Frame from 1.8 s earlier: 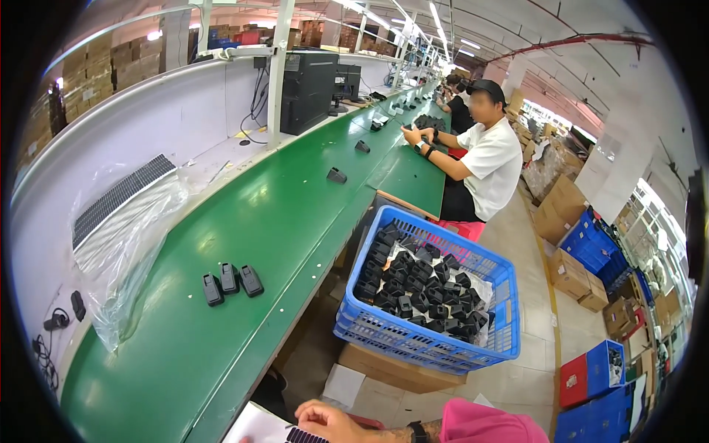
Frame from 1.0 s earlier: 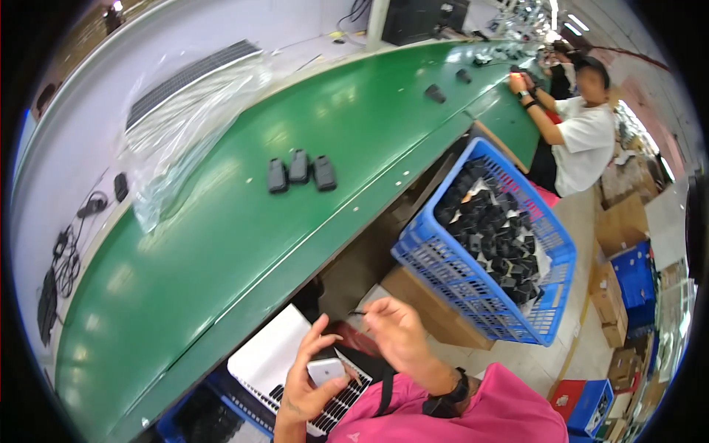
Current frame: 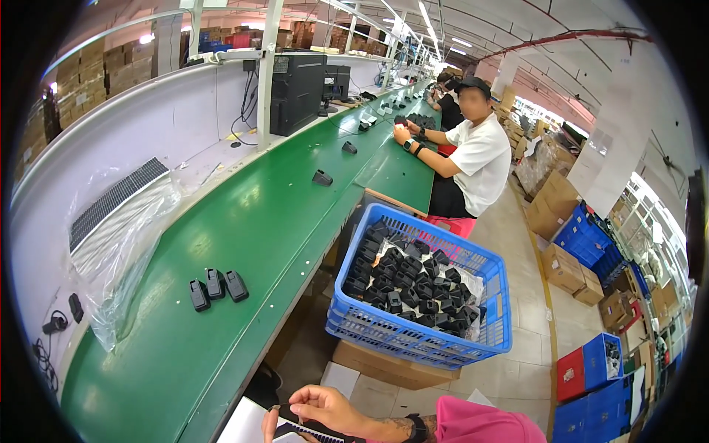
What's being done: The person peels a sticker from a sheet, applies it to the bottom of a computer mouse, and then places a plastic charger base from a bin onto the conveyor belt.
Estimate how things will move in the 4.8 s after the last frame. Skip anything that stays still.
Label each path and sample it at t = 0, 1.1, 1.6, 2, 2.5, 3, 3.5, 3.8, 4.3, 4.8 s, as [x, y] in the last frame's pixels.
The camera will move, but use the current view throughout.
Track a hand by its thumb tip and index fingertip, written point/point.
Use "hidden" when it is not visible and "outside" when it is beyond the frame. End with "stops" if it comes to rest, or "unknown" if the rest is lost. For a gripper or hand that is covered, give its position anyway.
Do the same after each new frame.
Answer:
black charger base with grey underside: [290, 439] outside outside outside outside stops
black strip sticker: hidden hidden [255, 429] [258, 433] outside outside stops
left hand: [312, 442]/[275, 412] outside/[263, 428] outside/[252, 430] outside/[255, 433] outside/[272, 442] outside outside unknown
right hand: [296, 407]/[291, 403] [299, 389]/[298, 391] [269, 425]/[269, 427] [272, 430]/[273, 432] [281, 440]/[281, 440] outside stops

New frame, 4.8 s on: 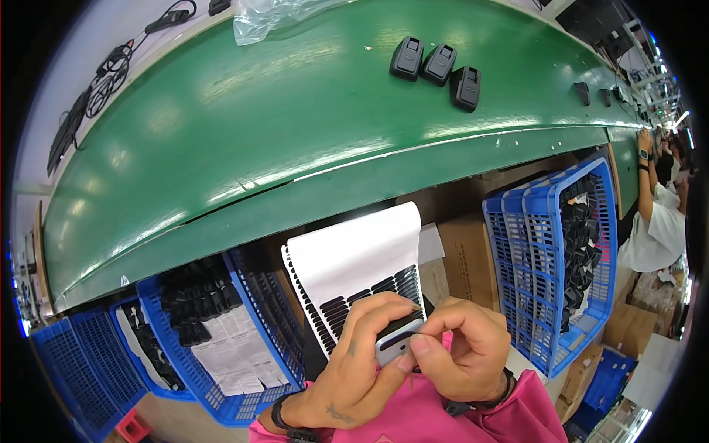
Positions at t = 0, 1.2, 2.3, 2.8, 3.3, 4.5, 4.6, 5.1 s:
black charger base with grey underside: [399, 337] [389, 324] [337, 303] [333, 300] [333, 299] [375, 341] stops
black strip sticker: [397, 340] [371, 313] [345, 330] [343, 326] [343, 322] hidden hidden hidden
left hand: [411, 358]/[409, 305] [356, 324]/[379, 283] [285, 286]/[346, 267] [279, 288]/[339, 262] [308, 300]/[334, 263] [384, 358]/[375, 306] stops
right hand: [418, 339]/[427, 331] [397, 346]/[397, 336] [410, 285]/[417, 259] [410, 284]/[414, 269] [417, 288]/[420, 269] [397, 344]/[401, 340] stops

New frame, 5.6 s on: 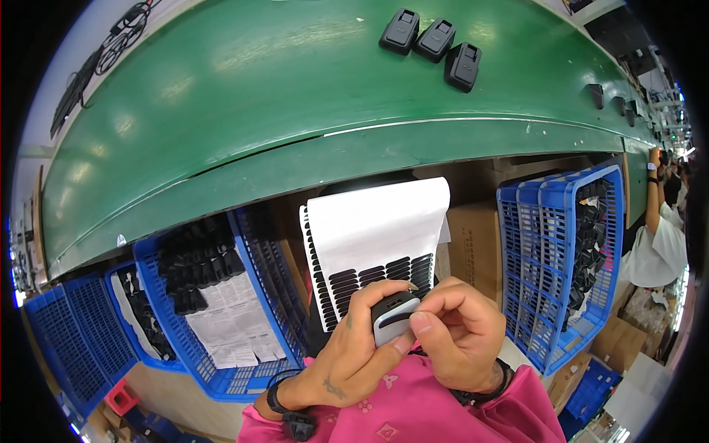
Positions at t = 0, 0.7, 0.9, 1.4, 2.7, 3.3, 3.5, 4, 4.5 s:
black charger base with grey underside: [394, 318] [391, 310] [387, 306] [382, 314] [386, 315] [385, 315] [387, 313] [376, 309] [325, 291]
black strip sticker: hidden hidden hidden [394, 338] [393, 340] [392, 340] [394, 340] [379, 338] hidden
black strip sticker: [395, 319] [401, 314] [396, 306] [381, 297] [387, 299] [387, 294] [381, 296] [374, 287] [324, 272]
left hand: [405, 340]/[399, 281] [394, 327]/[397, 281] [387, 317]/[391, 276] [373, 309]/[384, 274] [375, 311]/[393, 275] [366, 307]/[395, 274] [351, 297]/[394, 270] [328, 280]/[384, 263] [318, 297]/[299, 270]
right hand: [414, 318]/[420, 314] [411, 318]/[421, 309] [410, 321]/[418, 302] [416, 308]/[425, 291] [412, 297]/[420, 292] [420, 289]/[433, 267] [412, 286]/[415, 272] [415, 274]/[398, 269] [377, 276]/[372, 266]

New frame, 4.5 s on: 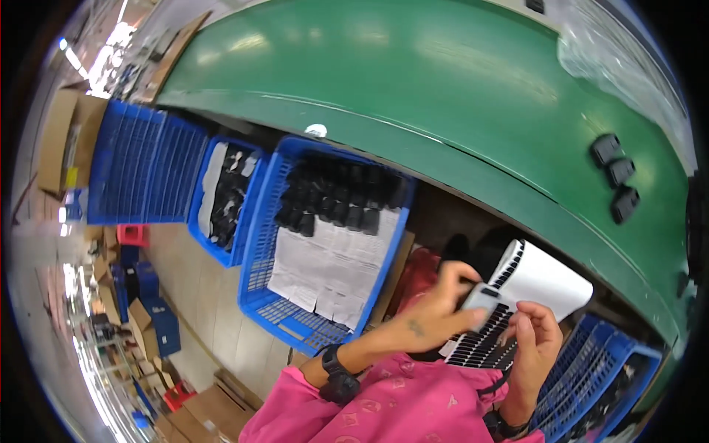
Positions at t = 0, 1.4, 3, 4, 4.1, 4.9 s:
black charger base with grey underside: [625, 204] [625, 204] [515, 360] stops
left hand: [477, 308]/[465, 276] [565, 197]/[567, 168] [507, 377]/[538, 336] [507, 383]/[539, 343] stops
right hand: [521, 319]/[520, 310] [539, 338]/[541, 338] [536, 375]/[546, 369] [533, 374]/[540, 370] stops

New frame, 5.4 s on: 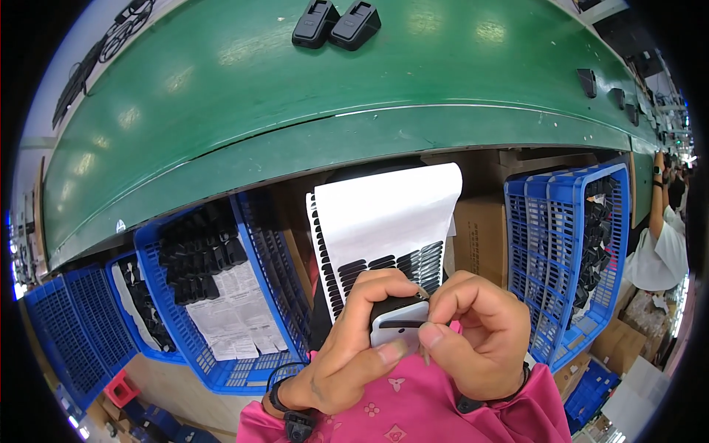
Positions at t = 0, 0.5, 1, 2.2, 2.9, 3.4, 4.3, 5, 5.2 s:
black charger base with grey underside: [399, 326] [400, 325] [399, 325] [398, 322] [393, 326] [387, 322] [389, 317] [332, 275] [323, 272]
black strip sticker: [400, 324] [401, 324] [400, 323] [396, 322] [395, 307] [389, 299] [392, 298] [324, 272] [299, 289]
left hand: [396, 350]/[409, 284] [399, 352]/[412, 284] [400, 354]/[411, 285] [400, 347]/[408, 287] [391, 340]/[406, 278] [386, 330]/[400, 273] [387, 325]/[400, 274] [333, 296]/[311, 224] [320, 285]/[317, 209]
right hand: [429, 333]/[438, 323] [425, 329]/[436, 320] [427, 329]/[436, 322] [422, 323]/[434, 313] [433, 316]/[432, 307] [434, 311]/[433, 299] [432, 293]/[439, 294] [366, 285]/[367, 268] [373, 266]/[374, 246]

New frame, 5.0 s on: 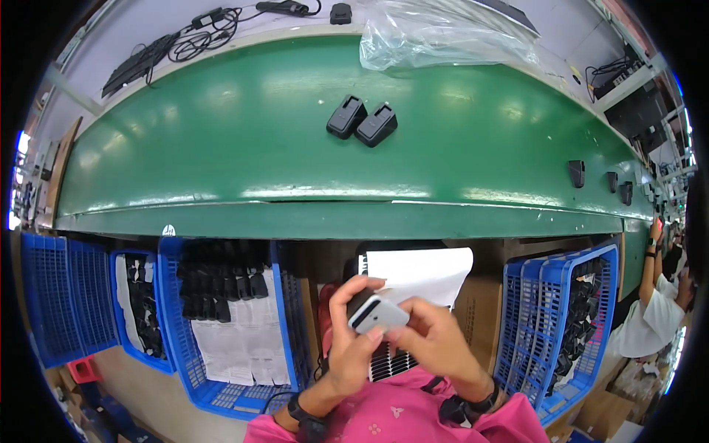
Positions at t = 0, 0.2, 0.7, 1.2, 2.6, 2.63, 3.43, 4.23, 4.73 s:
black charger base with grey underside: [377, 315] [371, 312] [340, 292] [341, 294] [395, 338] [397, 340] [406, 346] stops
black strip sticker: [364, 313] [343, 323] [343, 315] [349, 317] hidden hidden hidden hidden hidden
left hand: [377, 329]/[362, 276] [366, 321]/[368, 266] [326, 300]/[336, 261] [334, 307]/[339, 266] [401, 351]/[398, 308] [404, 355]/[400, 311] [416, 361]/[411, 311] stops
right hand: [393, 328]/[394, 316] [402, 314]/[403, 299] [386, 329]/[393, 307] [393, 330]/[397, 324] [435, 340]/[439, 334] [433, 342]/[438, 335] [433, 345]/[439, 339] [430, 340]/[434, 335] [430, 340]/[434, 335]

